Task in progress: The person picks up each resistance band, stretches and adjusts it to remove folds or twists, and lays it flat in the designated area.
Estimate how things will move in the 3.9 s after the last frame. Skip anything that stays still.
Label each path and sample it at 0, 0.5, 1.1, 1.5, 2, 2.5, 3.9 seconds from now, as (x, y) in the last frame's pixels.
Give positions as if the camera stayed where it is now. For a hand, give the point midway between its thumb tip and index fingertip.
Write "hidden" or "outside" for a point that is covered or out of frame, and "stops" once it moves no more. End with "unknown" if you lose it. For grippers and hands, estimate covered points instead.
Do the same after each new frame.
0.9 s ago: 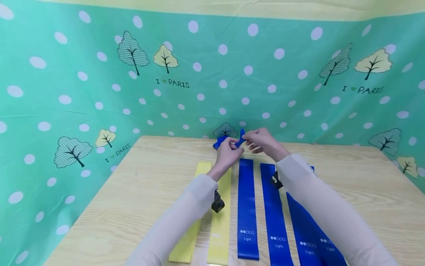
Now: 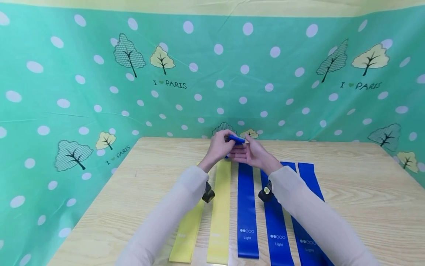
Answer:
blue resistance band: (236, 139) (231, 147) (231, 153) (242, 159) (249, 166) (254, 170) (253, 169)
left hand: (233, 139) (223, 148) (232, 163) (245, 180) (244, 197) (241, 208) (214, 192)
right hand: (236, 141) (232, 144) (230, 151) (241, 144) (249, 136) (264, 132) (282, 145)

